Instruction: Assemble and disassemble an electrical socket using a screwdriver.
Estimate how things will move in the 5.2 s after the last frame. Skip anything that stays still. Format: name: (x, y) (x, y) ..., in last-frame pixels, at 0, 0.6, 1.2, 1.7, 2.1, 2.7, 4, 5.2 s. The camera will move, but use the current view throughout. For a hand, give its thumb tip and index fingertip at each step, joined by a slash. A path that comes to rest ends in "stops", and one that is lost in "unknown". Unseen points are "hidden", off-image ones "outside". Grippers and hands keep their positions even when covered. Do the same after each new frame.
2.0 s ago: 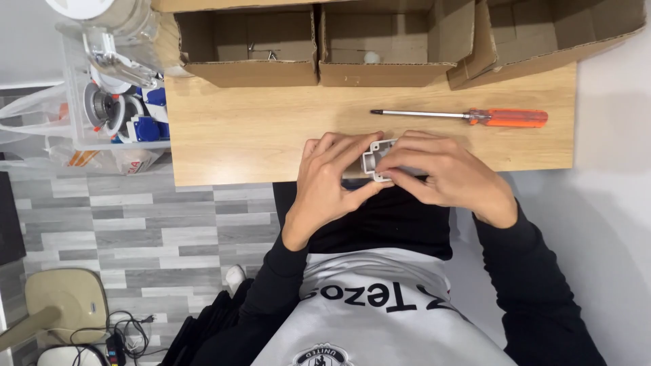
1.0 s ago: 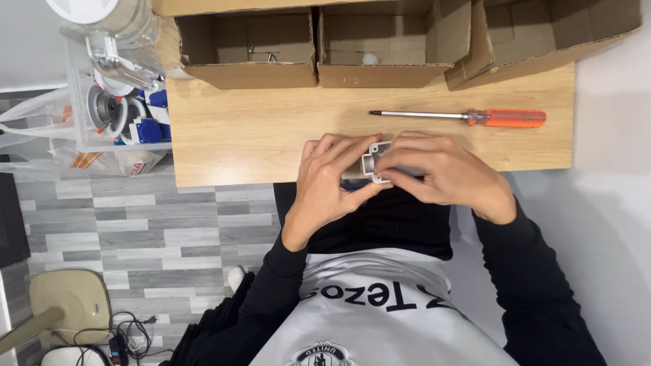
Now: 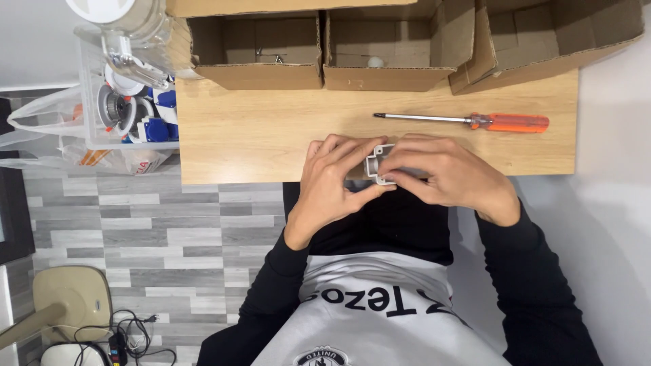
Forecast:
white plastic socket housing: (384, 165) (382, 163) (382, 161) (384, 160) (384, 162) (374, 144) (344, 131) (393, 142)
small white paper wipe: (403, 173) (402, 169) (403, 168) (406, 169) (405, 169) (437, 120) (390, 121) hidden
left hand: (389, 189)/(384, 140) (387, 188)/(382, 138) (386, 188)/(381, 137) (386, 188)/(383, 137) (388, 190)/(383, 138) (382, 169)/(355, 123) (352, 147)/(327, 91) (400, 174)/(365, 117)
right hand: (390, 176)/(378, 177) (385, 172)/(374, 170) (384, 172)/(376, 173) (385, 172)/(379, 176) (384, 173)/(378, 176) (436, 116)/(438, 109) (395, 130)/(390, 131) (394, 154)/(403, 146)

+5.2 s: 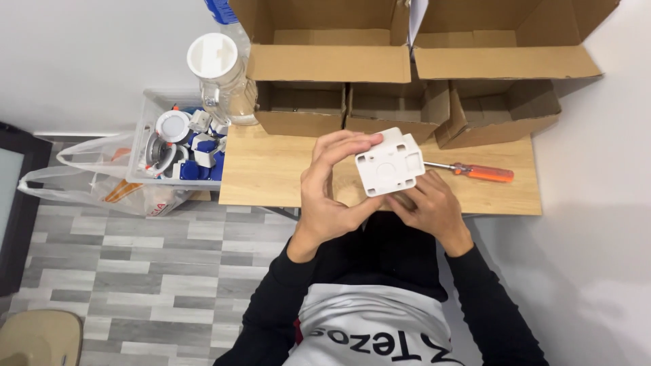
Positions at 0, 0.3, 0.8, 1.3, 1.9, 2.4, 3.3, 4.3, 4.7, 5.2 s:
white plastic socket housing: (389, 163) (382, 165) (387, 172) stops
left hand: (394, 189)/(369, 142) (387, 188)/(362, 147) (391, 193)/(376, 156) (388, 196)/(379, 159) stops
right hand: (389, 195)/(397, 189) (385, 204)/(396, 184) (440, 204)/(433, 201) (408, 178)/(406, 170) (400, 178)/(394, 176) (400, 179)/(393, 177) (396, 176)/(390, 174) (395, 179)/(390, 176) (395, 176)/(388, 172) (403, 173)/(398, 165)

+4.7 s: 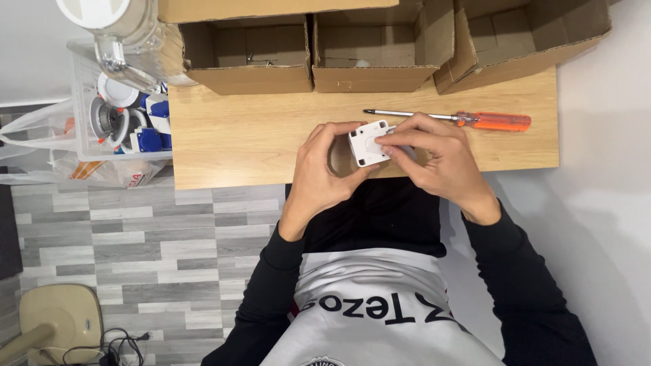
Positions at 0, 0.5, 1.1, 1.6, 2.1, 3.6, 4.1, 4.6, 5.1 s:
white plastic socket housing: (370, 143) (375, 146) (376, 148) (377, 148) (377, 150) (379, 149) (377, 153) (372, 156) (370, 156)
small white paper wipe: (387, 146) (389, 136) (384, 128) (384, 127) (385, 128) (391, 119) (384, 130) (360, 137) (358, 139)
left hand: (374, 169)/(359, 127) (377, 170)/(360, 128) (377, 175)/(361, 131) (377, 175)/(361, 132) (376, 175)/(361, 132) (379, 176)/(363, 133) (387, 180)/(360, 139) stops
right hand: (384, 145)/(376, 142) (394, 140)/(387, 132) (384, 124)/(378, 120) (382, 125)/(376, 121) (386, 125)/(380, 121) (400, 119)/(395, 111) (380, 136)/(376, 118) (371, 131)/(362, 129) (369, 133)/(360, 135)

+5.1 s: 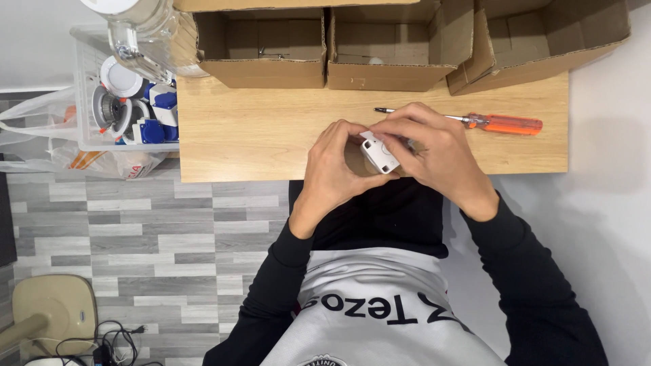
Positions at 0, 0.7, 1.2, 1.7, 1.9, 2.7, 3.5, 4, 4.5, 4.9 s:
small white paper wipe: (369, 135) (372, 133) (368, 134) (366, 138) (367, 137) (367, 135) (367, 133) (366, 134) (366, 134) (409, 134)

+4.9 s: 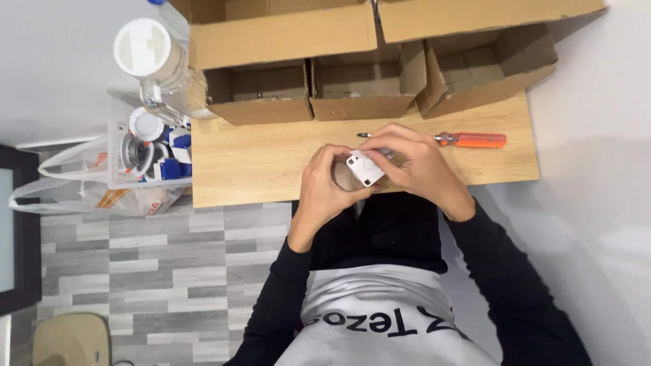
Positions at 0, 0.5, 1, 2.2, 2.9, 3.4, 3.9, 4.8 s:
white plastic socket housing: (366, 167) (385, 142) outside outside stops
small white paper wipe: (384, 153) (448, 145) (439, 149) (405, 166) (409, 160) (401, 155) (397, 156) (408, 138)
blue and white electrical socket: hidden hidden hidden (179, 160) (190, 134) (159, 126) (187, 156) (339, 149)
small white threaded plug: hidden hidden hidden hidden hidden hidden (184, 139) (351, 145)
left hand: (375, 191)/(351, 156) (379, 164)/(393, 118) (420, 23)/outside (188, 162)/(176, 159) (204, 143)/(198, 131) (168, 128)/(149, 116) (198, 172)/(164, 157) (345, 169)/(352, 132)
right hand: (366, 152)/(359, 151) (448, 144)/(450, 139) (440, 146)/(441, 143) (420, 154)/(415, 155) (424, 151)/(418, 153) (418, 145)/(410, 146) (415, 143)/(409, 145) (350, 166)/(350, 125)

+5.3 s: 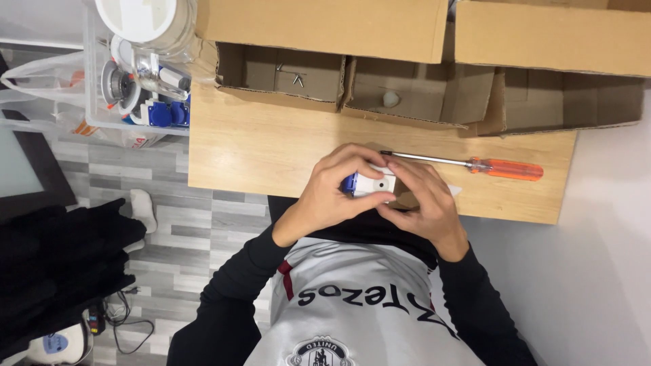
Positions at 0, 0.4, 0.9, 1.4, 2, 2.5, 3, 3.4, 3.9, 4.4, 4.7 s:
blue and white electrical socket: (369, 183) (375, 191) (372, 196) (374, 182) (380, 191) (378, 194) (378, 191) (373, 185) (382, 180) (361, 179) (344, 177)
small white threaded plug: (381, 185) (381, 184) (381, 182) (381, 180) hidden hidden hidden hidden (441, 74) stops
orange-handled screwdriver: (468, 164) (468, 164) (468, 164) (468, 164) (468, 164) (468, 164) (468, 164) (468, 164) (468, 164) (474, 166) (481, 182)
left hand: (393, 197)/(383, 178) (381, 189)/(401, 181) (388, 200)/(406, 191) (401, 198)/(405, 169) (389, 192)/(400, 181) (385, 191)/(401, 191) (394, 207)/(403, 188) (388, 167)/(385, 161) (392, 178)/(397, 169) (345, 203)/(375, 192) (342, 207)/(361, 170)
right hand: (372, 196)/(391, 162) (375, 192)/(397, 155) (374, 192)/(397, 157) (375, 188)/(396, 160) (371, 191)/(394, 160) (370, 190)/(393, 156) (371, 192)/(397, 161) (371, 191)/(392, 161) (418, 197)/(447, 162) (496, 175)/(505, 165) (507, 199)/(524, 192)

